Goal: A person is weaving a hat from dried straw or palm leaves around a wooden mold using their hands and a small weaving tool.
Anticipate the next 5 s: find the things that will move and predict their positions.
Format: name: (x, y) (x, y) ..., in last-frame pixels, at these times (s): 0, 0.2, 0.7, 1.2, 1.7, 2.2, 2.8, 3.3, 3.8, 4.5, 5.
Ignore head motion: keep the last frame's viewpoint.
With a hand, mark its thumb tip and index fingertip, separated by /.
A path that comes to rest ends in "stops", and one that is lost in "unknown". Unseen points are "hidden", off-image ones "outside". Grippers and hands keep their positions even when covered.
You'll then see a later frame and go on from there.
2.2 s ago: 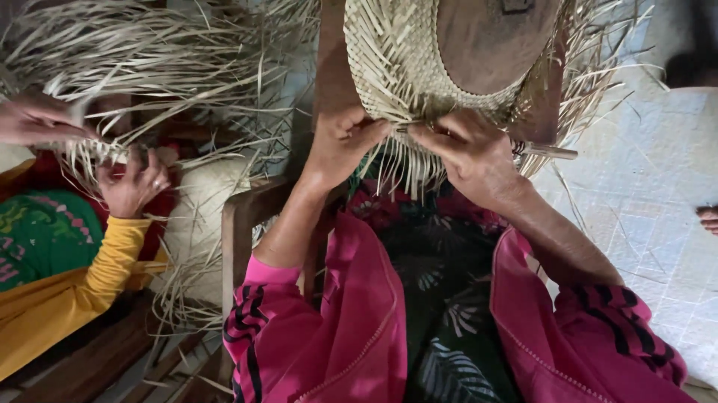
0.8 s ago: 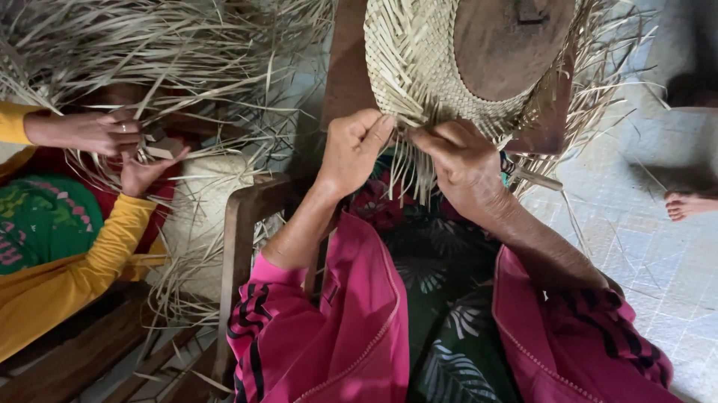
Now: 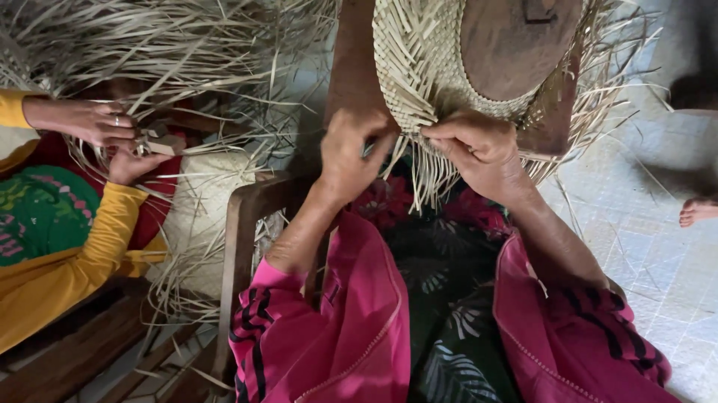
woven straw hat on wooden mold: (455, 72) (457, 71) (455, 71) (460, 64) (459, 46) (447, 35) (448, 41) (457, 42) (460, 64) (456, 68) (453, 71)
wooden-handled weaving tool: (538, 158) (537, 160) (536, 155) (536, 152) hidden hidden hidden hidden (566, 174) (555, 155) (562, 164)
left hand: (393, 133)/(385, 120) (394, 144)/(404, 135) (384, 175)/(389, 175) (407, 142)/(399, 135) (412, 135)/(404, 131) (409, 133)/(403, 115) (409, 133)/(391, 130) (408, 133)/(385, 137) (408, 116)/(395, 139) (401, 125)/(386, 137) (405, 124)/(399, 136)
right hand: (429, 136)/(422, 130) (431, 133)/(424, 128) (426, 135)/(423, 127) (429, 139)/(425, 129) (435, 137)/(429, 129) (434, 141)/(431, 130) (439, 134)/(434, 130) (438, 129)/(430, 125) (489, 142)/(451, 130) (458, 140)/(433, 133) (458, 142)/(428, 128)

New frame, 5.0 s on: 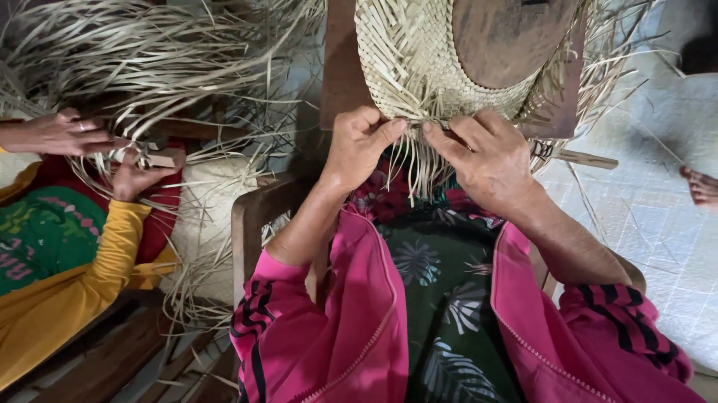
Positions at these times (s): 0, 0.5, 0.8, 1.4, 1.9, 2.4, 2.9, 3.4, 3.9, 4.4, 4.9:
wooden-handled weaving tool: (570, 156) (556, 143) (541, 146) (552, 155) (556, 155) (537, 142) (532, 140) (528, 153) (527, 142) stops
left hand: (403, 123)/(397, 136) (404, 121)/(397, 134) (407, 119)/(401, 134) (411, 122)/(396, 134) (399, 122)/(396, 136) (400, 118)/(398, 128) (394, 121)/(389, 143) (387, 113)/(396, 141) (388, 138)/(392, 130) (400, 165)/(403, 158) (395, 141)/(385, 134)
right hand: (459, 138)/(426, 127) (458, 132)/(425, 126) (451, 135)/(426, 131) (455, 132)/(429, 126) (460, 134)/(426, 128) (446, 132)/(424, 128) (443, 131)/(413, 129) (432, 133)/(409, 129) (420, 134)/(412, 132) stops

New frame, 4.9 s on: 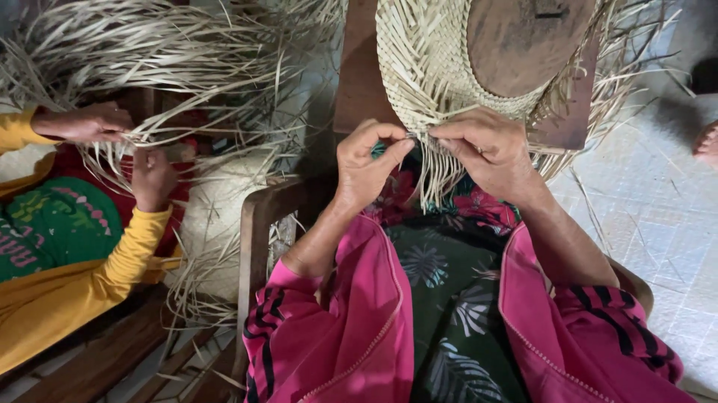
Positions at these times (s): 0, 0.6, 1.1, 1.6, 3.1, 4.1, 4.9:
wooden-handled weaving tool: (547, 150) (552, 152) (552, 154) hidden (569, 161) (554, 152) (560, 163)
left hand: (412, 143)/(403, 135) (430, 151)/(424, 140) (421, 125)/(401, 145) (410, 123)/(389, 147) (410, 130)/(408, 138) (401, 121)/(400, 144) (407, 122)/(409, 149)
right hand: (438, 138)/(431, 132) (444, 139)/(432, 132) (454, 139)/(431, 133) (515, 136)/(498, 121) (471, 149)/(445, 141) (458, 133)/(432, 131) (452, 142)/(427, 137)

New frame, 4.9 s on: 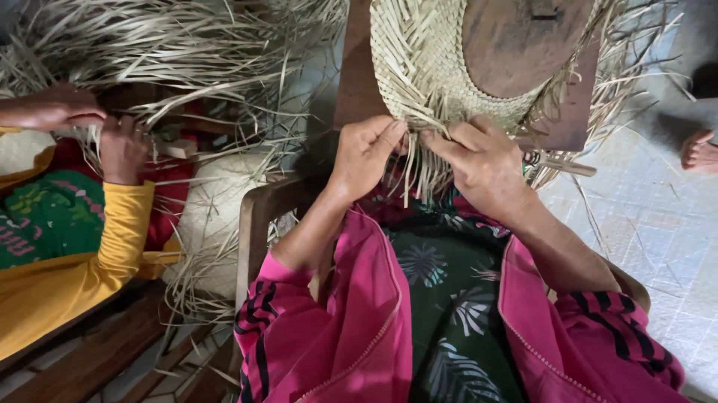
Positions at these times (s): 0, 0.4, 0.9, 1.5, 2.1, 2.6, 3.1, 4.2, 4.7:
wooden-handled weaving tool: (555, 163) (563, 132) (545, 149) (545, 150) (549, 150) (552, 152) hidden (543, 144) (549, 155)
left hand: (403, 121)/(406, 148) (403, 132)/(404, 143) (403, 141)/(407, 139) (414, 140)/(406, 139) (425, 148)/(419, 140) (420, 134)/(407, 150) (412, 134)/(398, 153) (410, 129)/(409, 135) (401, 123)/(408, 145)
right hand: (448, 141)/(424, 136) (456, 129)/(427, 137) (439, 137)/(430, 134) (440, 139)/(431, 135) (445, 140)/(432, 140) (454, 139)/(428, 135) (509, 142)/(479, 131) (451, 138)/(431, 136) (452, 138)/(428, 138)

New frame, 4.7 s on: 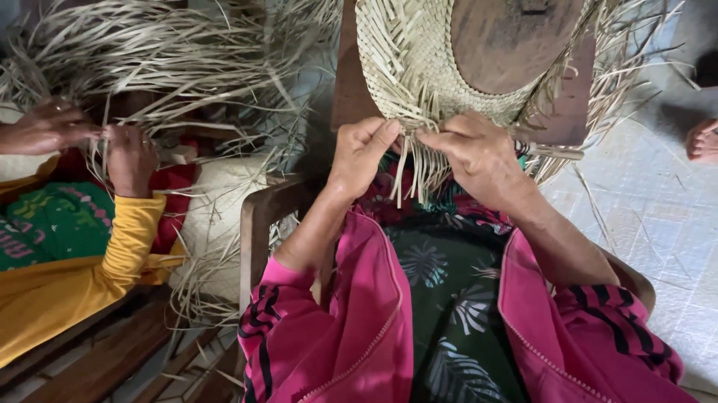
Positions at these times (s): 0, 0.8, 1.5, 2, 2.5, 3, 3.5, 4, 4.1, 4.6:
wooden-handled weaving tool: (546, 151) (544, 141) (543, 140) (544, 138) (552, 145) (599, 164) (568, 149) (557, 141) (551, 136) (557, 153)
left hand: (397, 122)/(405, 144) (397, 138)/(406, 130) (413, 147)/(400, 140) (415, 141)/(394, 126) (391, 123)/(389, 128) (415, 126)/(396, 154) (398, 128)/(394, 138) (403, 128)/(401, 134) (409, 125)/(410, 130) (397, 120)/(407, 136)
right hand: (448, 136)/(424, 137) (436, 138)/(425, 138) (438, 137)/(428, 135) (440, 140)/(432, 139) (451, 138)/(426, 136) (500, 137)/(452, 130) (460, 138)/(435, 137) (464, 136)/(430, 136) (456, 134)/(431, 138) (451, 133)/(427, 135)

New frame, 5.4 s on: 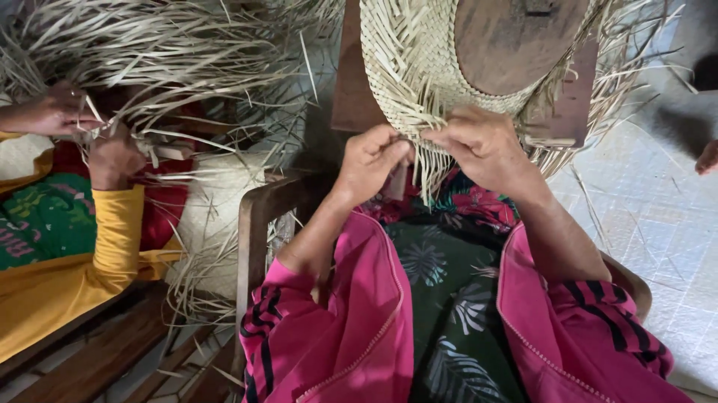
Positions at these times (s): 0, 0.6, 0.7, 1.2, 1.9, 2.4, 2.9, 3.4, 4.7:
wooden-handled weaving tool: (546, 142) (548, 145) (544, 144) (546, 142) (541, 141) (546, 142) (552, 146) (606, 175) (575, 159)
left hand: (403, 141)/(407, 147) (401, 141)/(411, 140) (400, 142)/(408, 139) (408, 153)/(405, 156) (412, 141)/(402, 138) (419, 145)/(415, 142) (416, 133)/(408, 156) (411, 125)/(402, 152) (401, 134)/(393, 148)
right hand: (439, 137)/(426, 137) (433, 139)/(426, 135) (431, 137)/(426, 134) (439, 139)/(429, 135) (439, 138)/(429, 133) (439, 136)/(434, 133) (450, 140)/(428, 139) (504, 138)/(457, 134) (464, 144)/(433, 137)

